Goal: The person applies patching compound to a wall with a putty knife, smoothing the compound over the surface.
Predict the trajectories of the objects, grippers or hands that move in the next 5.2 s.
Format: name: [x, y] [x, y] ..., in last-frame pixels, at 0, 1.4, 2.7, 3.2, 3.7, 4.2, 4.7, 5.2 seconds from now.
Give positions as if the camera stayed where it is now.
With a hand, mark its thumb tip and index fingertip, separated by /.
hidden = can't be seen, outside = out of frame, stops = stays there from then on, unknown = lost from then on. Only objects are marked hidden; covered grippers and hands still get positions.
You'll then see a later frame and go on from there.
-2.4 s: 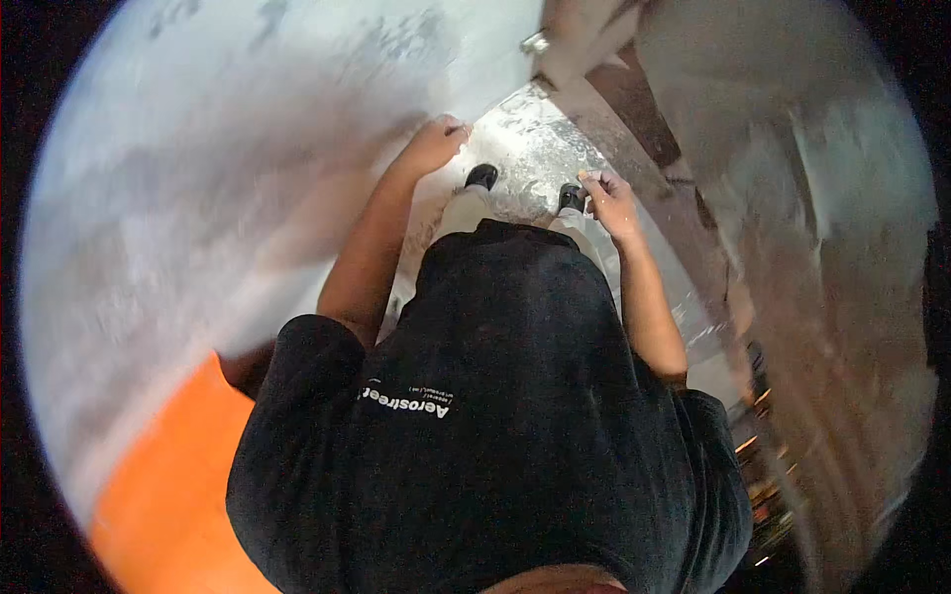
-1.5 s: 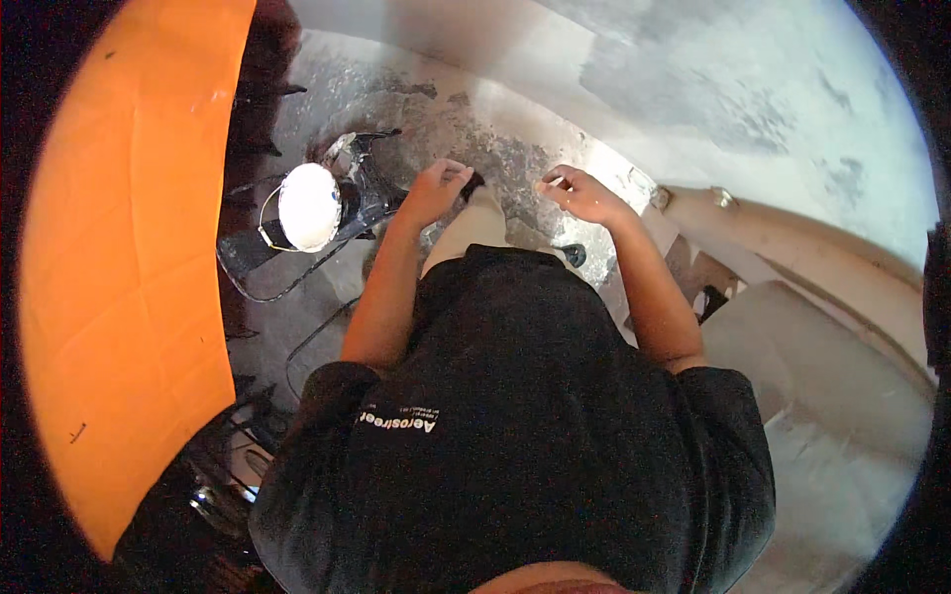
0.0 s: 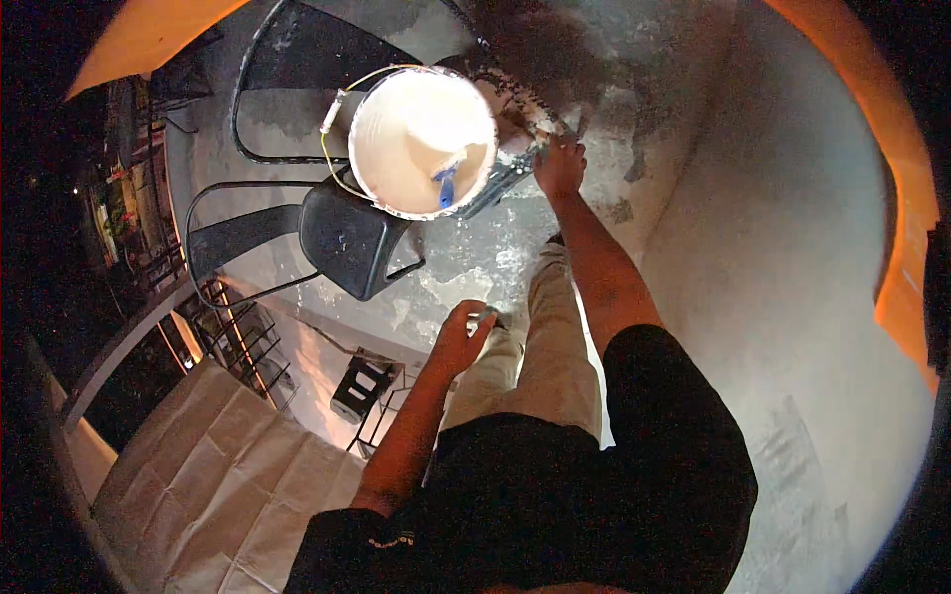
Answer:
metal putty knife with wooden handle: [541, 141] [527, 225] [554, 256] [582, 185] [611, 162] [612, 183] [603, 161] [605, 116]
left hand: [493, 319]/[482, 307] [420, 303]/[441, 310] [502, 386]/[498, 384] [516, 306]/[509, 303] [505, 273]/[499, 272] [529, 261]/[529, 258] [515, 290]/[516, 287] [570, 277]/[561, 241]
right hand: [541, 154]/[560, 137] [562, 273]/[567, 256] [582, 269]/[590, 264] [599, 207]/[616, 202] [621, 182]/[635, 184] [622, 203]/[616, 201] [616, 186]/[618, 156] [639, 158]/[610, 124]

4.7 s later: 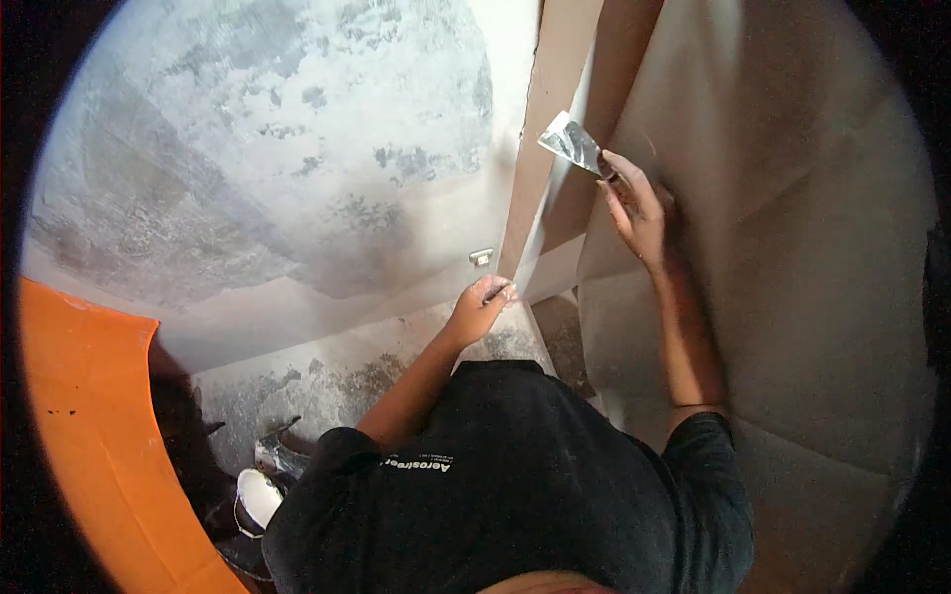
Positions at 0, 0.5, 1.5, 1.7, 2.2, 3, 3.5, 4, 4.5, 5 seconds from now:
metal putty knife with wooden handle: [591, 160] [592, 114] [602, 105] [611, 112] [546, 161] [565, 148] [605, 184] [414, 265] [256, 380] [177, 371]
left hand: [509, 291]/[510, 289] [562, 277]/[552, 241] [683, 249]/[602, 112] [698, 258]/[612, 120] [648, 293]/[575, 181] [634, 260]/[585, 167] [654, 306]/[619, 207] [354, 384]/[363, 384] [235, 427]/[239, 432] [167, 407]/[135, 386]
right hand: [606, 185]/[607, 155] [627, 156]/[597, 122] [637, 159]/[615, 121] [648, 165]/[626, 130] [594, 210]/[576, 169] [600, 180]/[588, 157] [638, 212]/[624, 192] [430, 288]/[433, 259] [260, 395]/[264, 384] [180, 377]/[179, 365]

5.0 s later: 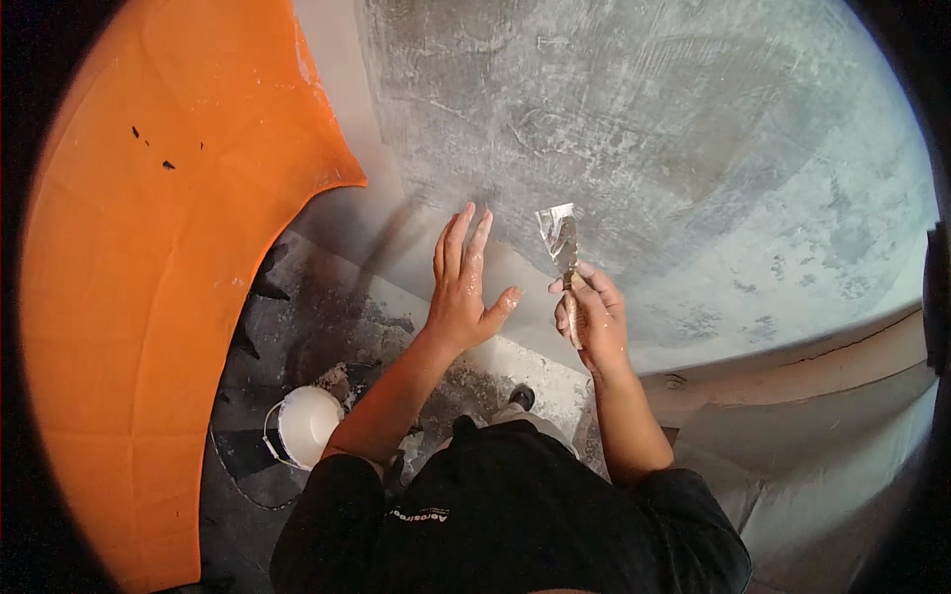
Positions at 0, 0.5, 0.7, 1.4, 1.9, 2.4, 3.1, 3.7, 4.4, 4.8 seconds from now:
metal putty knife with wooden handle: [566, 267] [575, 235] [584, 228] [574, 218] [574, 246] [566, 262] [523, 229] [523, 221] [475, 189] [512, 223]
right hand: [576, 281]/[567, 262] [590, 242]/[571, 237] [597, 234]/[580, 235] [586, 230]/[568, 233] [581, 262]/[567, 256] [574, 279]/[565, 264] [528, 249]/[525, 230] [520, 236]/[520, 217] [476, 206]/[482, 182] [512, 232]/[512, 219]

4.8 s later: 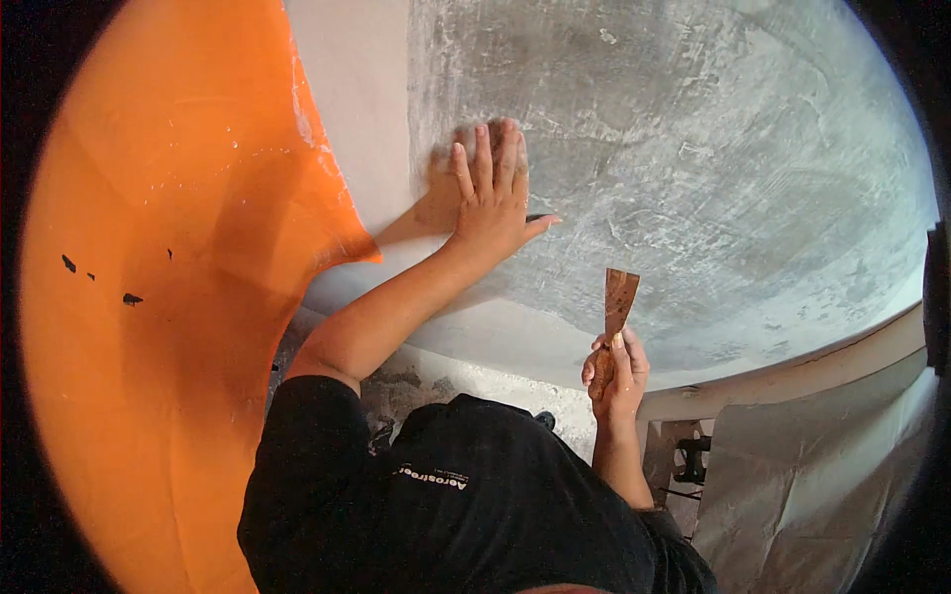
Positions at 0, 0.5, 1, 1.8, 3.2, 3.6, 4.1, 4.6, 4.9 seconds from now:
metal putty knife with wooden handle: [614, 327] [594, 296] [603, 306] [598, 314] [612, 327] [610, 330] [589, 324] [596, 330] [602, 335]
left hand: [555, 222]/[518, 141] [536, 274]/[501, 193] [577, 366]/[604, 285] [552, 328]/[570, 222] [573, 284]/[544, 195] [619, 177]/[609, 74] [597, 190]/[628, 106] [615, 141]/[642, 73] [602, 230]/[613, 141]
right hand: [618, 339]/[610, 320] [608, 308]/[591, 292] [614, 321]/[597, 298] [612, 326]/[593, 312] [620, 336]/[610, 322] [616, 337]/[608, 323] [597, 331]/[586, 320] [601, 339]/[593, 325] [608, 343]/[597, 325]

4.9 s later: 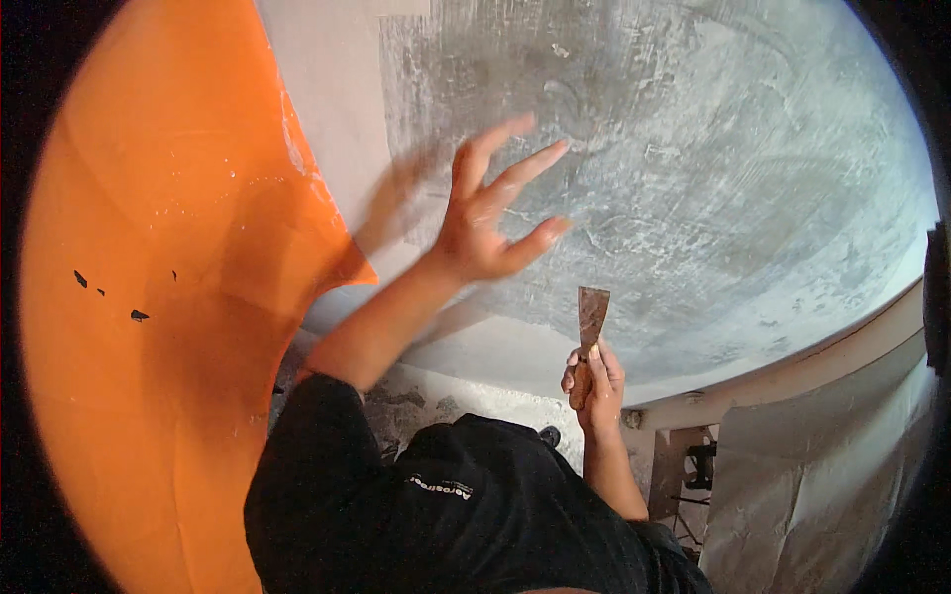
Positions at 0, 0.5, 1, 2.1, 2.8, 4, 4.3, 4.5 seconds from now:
metal putty knife with wooden handle: [588, 342] [593, 313] [566, 309] [601, 325] [608, 334] [573, 323] [563, 336] [573, 342]
left hand: [571, 236]/[571, 147] [480, 206]/[549, 197] [560, 286]/[536, 223] [510, 237]/[393, 205] [523, 203]/[396, 149] [522, 252]/[423, 188] [540, 310]/[487, 237] [550, 315]/[494, 234]
right hand: [595, 349]/[584, 332] [606, 324]/[582, 327] [582, 318]/[557, 299] [612, 335]/[599, 323] [616, 344]/[602, 337] [567, 335]/[571, 333] [557, 351]/[563, 350] [571, 357]/[576, 356]

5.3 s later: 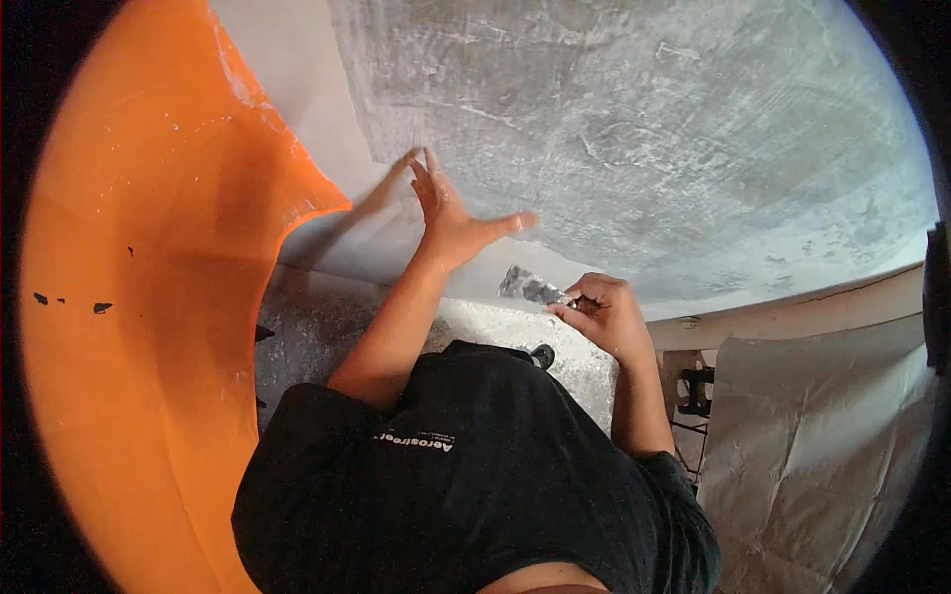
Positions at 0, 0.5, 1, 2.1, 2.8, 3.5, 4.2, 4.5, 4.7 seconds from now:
metal putty knife with wooden handle: [553, 297] [549, 311] [544, 313] [574, 299] [531, 265] [500, 237] [405, 121] [470, 206] [599, 312]
left hand: [527, 229]/[426, 157] [496, 151]/[377, 155] [497, 158]/[373, 151] [526, 209]/[529, 229] [469, 252]/[465, 257] [408, 212]/[408, 226] [264, 132]/[261, 125] [415, 178]/[422, 173] [572, 285]/[583, 286]
right hand: [558, 306]/[577, 298] [551, 323]/[568, 318] [546, 328]/[564, 322] [568, 315]/[572, 312] [533, 269]/[519, 271] [506, 243]/[504, 239] [401, 131]/[404, 130] [467, 221]/[466, 216] [592, 314]/[592, 316]

